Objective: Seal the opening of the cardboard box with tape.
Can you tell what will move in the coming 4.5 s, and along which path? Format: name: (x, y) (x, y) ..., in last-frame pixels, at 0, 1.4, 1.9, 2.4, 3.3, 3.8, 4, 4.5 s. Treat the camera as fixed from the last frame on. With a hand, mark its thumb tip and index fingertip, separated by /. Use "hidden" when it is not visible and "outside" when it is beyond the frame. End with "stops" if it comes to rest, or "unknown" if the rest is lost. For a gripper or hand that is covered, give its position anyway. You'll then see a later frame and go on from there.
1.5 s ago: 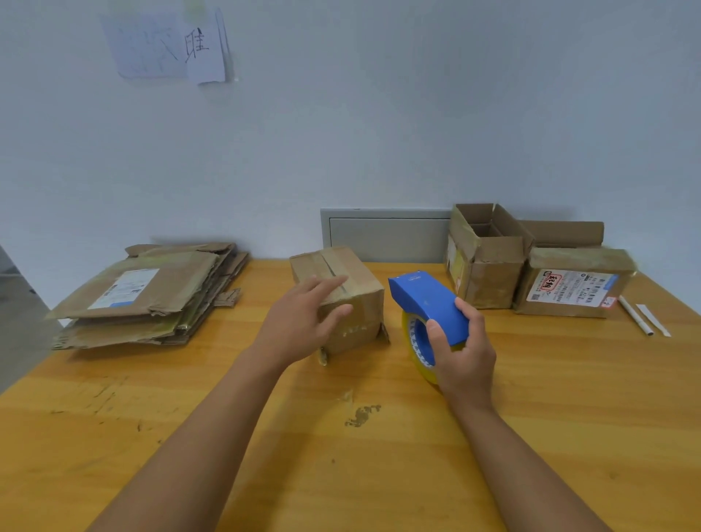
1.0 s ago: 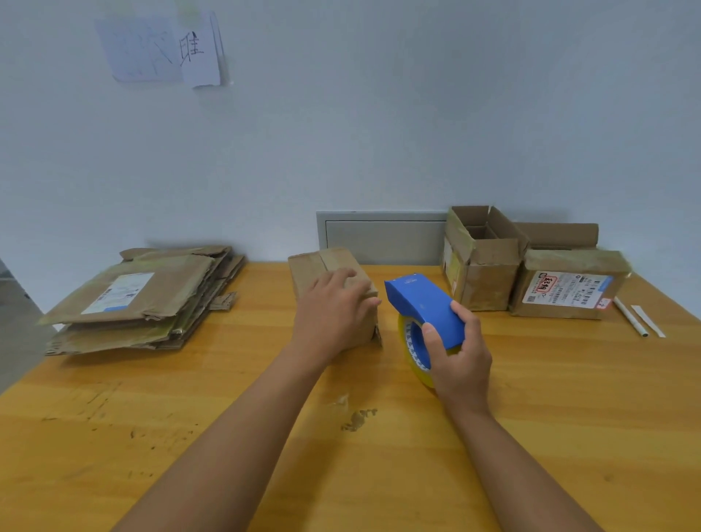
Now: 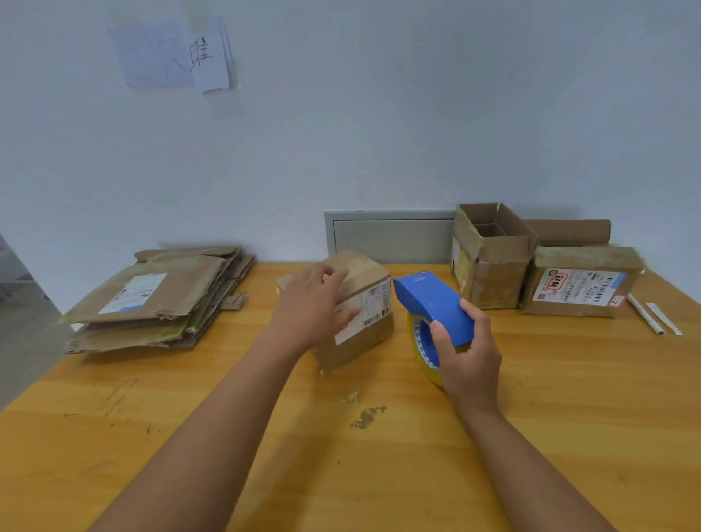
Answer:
blue tape dispenser with yellow roll: (434, 324) (430, 323) (425, 288) (384, 269) (413, 292) (417, 294) (415, 299) (412, 304)
left hand: (353, 302)/(345, 274) (326, 307)/(335, 286) (339, 303)/(335, 275) (324, 258)/(330, 275) (288, 281)/(285, 287) (303, 291)/(296, 300) (303, 289)/(291, 302) (327, 319)/(326, 302)
right hand: (437, 324)/(460, 302) (433, 319)/(457, 293) (445, 283)/(454, 253) (414, 248)/(413, 219) (426, 271)/(415, 243) (424, 275)/(413, 251) (426, 283)/(415, 257) (425, 288)/(417, 262)

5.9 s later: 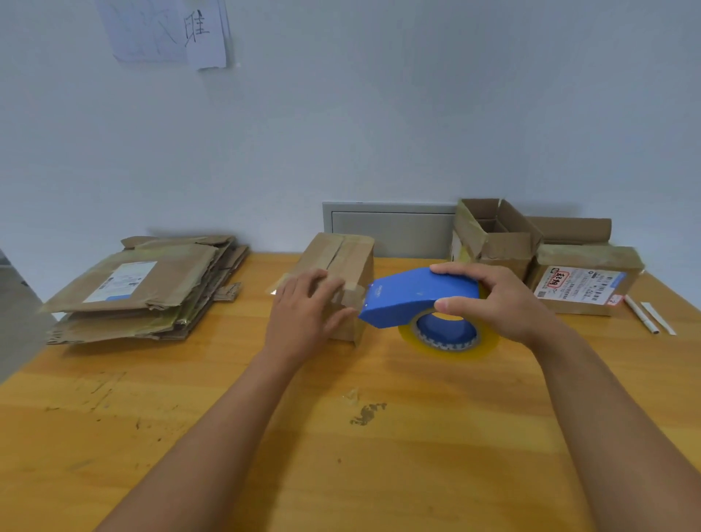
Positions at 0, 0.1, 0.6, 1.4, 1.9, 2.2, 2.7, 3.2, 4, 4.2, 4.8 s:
blue tape dispenser with yellow roll: (434, 307) (434, 303) (441, 309) (419, 307) stops
left hand: (348, 311)/(335, 285) (344, 316)/(340, 284) (350, 301)/(346, 283) (367, 294)/(345, 292) (359, 280)/(348, 279) (364, 294)/(345, 286) (370, 300)/(347, 285) (359, 296)/(347, 282) (339, 297)/(334, 283) (342, 300)/(330, 285) (336, 292)/(334, 283)
right hand: (441, 304)/(428, 269) (436, 293)/(421, 264) (440, 282)/(443, 266) (415, 305)/(445, 285) (423, 311)/(449, 289) stops

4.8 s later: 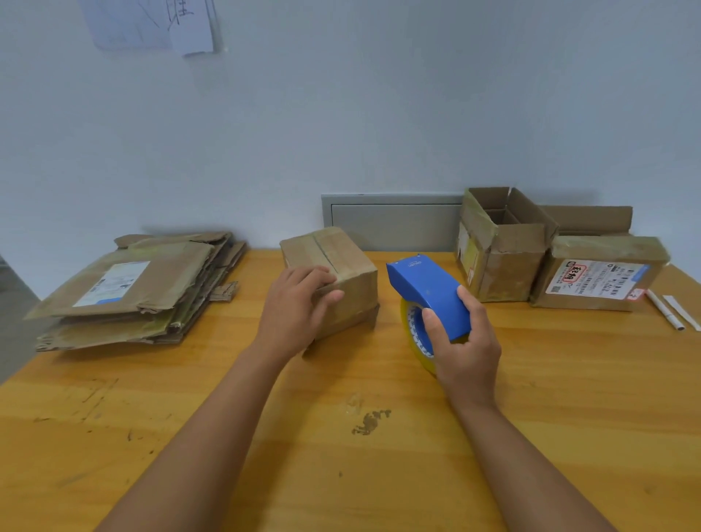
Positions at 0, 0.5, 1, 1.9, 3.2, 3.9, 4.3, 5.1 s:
small cardboard box: (332, 283) (323, 283) (321, 292) (313, 296) (309, 300) (321, 313) (310, 311) (313, 286)
blue tape dispenser with yellow roll: (428, 308) (427, 308) (428, 309) (428, 309) (423, 306) (463, 357) stops
left hand: (335, 292)/(333, 283) (338, 294)/(333, 283) (346, 307)/(339, 276) (347, 301)/(343, 285) (346, 304)/(343, 290) (310, 272)/(309, 252) (302, 272)/(303, 257) (268, 277)/(261, 265)
right hand: (428, 314)/(457, 287) (430, 313)/(457, 288) (430, 315)/(458, 288) (429, 314)/(459, 287) (420, 318)/(431, 279) (344, 270)/(379, 257) (302, 296)/(309, 269) (350, 291)/(379, 248)

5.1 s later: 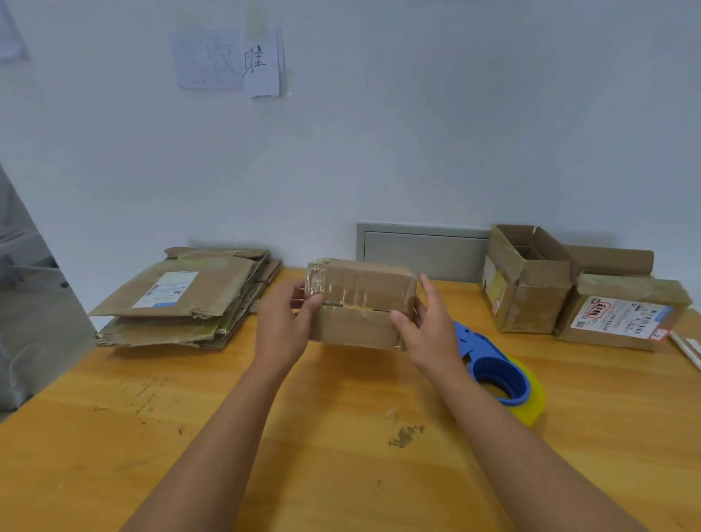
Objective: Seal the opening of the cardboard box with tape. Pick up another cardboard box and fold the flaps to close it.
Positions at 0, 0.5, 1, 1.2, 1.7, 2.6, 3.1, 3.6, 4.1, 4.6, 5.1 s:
small cardboard box: (359, 304) (355, 293) (352, 319) (350, 318) (444, 272) (684, 390) (674, 350) (647, 342) stops
left hand: (319, 293)/(314, 282) (314, 314)/(309, 309) (322, 345)/(310, 319) (328, 338)/(289, 317) (429, 312)/(404, 282) (681, 479)/(671, 417) (699, 433)/(667, 389) (663, 406)/(623, 359) (435, 340)/(414, 302) (245, 341)/(228, 317) (189, 318)/(201, 294)
right hand: (391, 311)/(419, 273) (398, 321)/(397, 303) (383, 348)/(397, 325) (374, 347)/(402, 305) (468, 303)/(501, 266) outside (675, 432)/(684, 385) (661, 410)/(677, 366) (457, 341)/(469, 296) (274, 344)/(282, 307) (273, 356)/(285, 336)

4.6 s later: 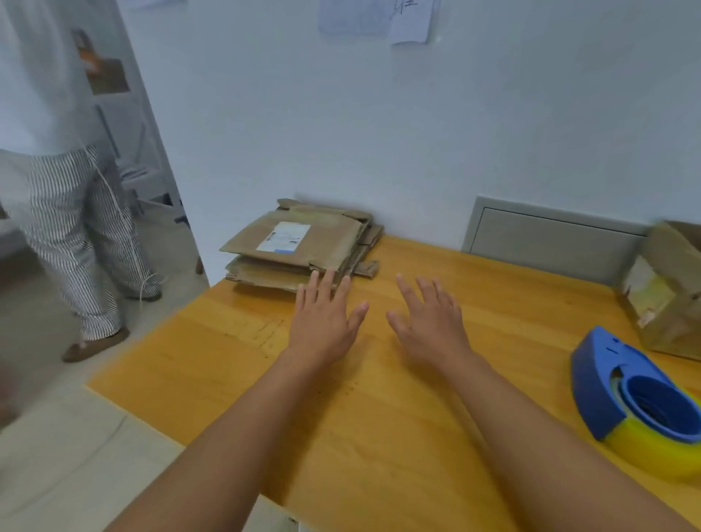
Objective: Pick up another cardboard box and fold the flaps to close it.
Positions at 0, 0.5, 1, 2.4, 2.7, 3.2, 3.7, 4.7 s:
larger worn cardboard box: (294, 236) (297, 237) (303, 231) (420, 329) (436, 332) (471, 326) (461, 318) (453, 328)
left hand: (364, 301)/(346, 275) (305, 269)/(316, 248) (298, 261)/(312, 239) (290, 261)/(295, 235) (347, 295)/(321, 245) (394, 281)/(394, 250) (383, 274)/(384, 246) (387, 276)/(407, 254)
right hand: (388, 310)/(399, 274) (381, 321)/(389, 303) (381, 321)/(388, 305) (489, 300)/(543, 277) (480, 314)/(540, 273) (534, 310)/(580, 268) (572, 286)/(543, 258) (538, 278)/(513, 255)

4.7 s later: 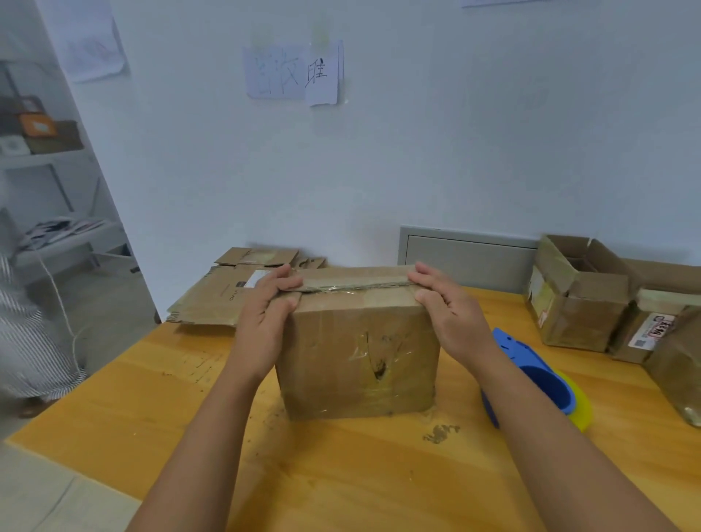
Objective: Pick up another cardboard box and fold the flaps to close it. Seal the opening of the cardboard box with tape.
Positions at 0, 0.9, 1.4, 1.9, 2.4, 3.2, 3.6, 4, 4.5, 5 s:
blue tape dispenser with yellow roll: (541, 384) (541, 384) (541, 384) (525, 363) (572, 380) (604, 248) (473, 228) (477, 228) (486, 224) (481, 224)
larger worn cardboard box: (356, 340) (359, 342) (362, 343) (396, 330) (424, 331) (439, 323) stops
left hand: (291, 299)/(309, 280) (358, 325)/(337, 269) (360, 329)/(348, 275) (397, 311)/(386, 265) (424, 307)/(417, 263) (436, 303)/(435, 261) (439, 300)/(432, 259) (389, 240)/(412, 250) (418, 219)/(423, 237) (409, 217)/(408, 222)
right hand: (421, 290)/(404, 273) (364, 325)/(368, 271) (459, 282)/(457, 269) (523, 368)/(529, 328) (605, 363)/(586, 339) (616, 234)/(651, 198) (485, 199)/(499, 181) (503, 192)/(505, 179) (516, 196)/(516, 181) (510, 192)/(507, 175)

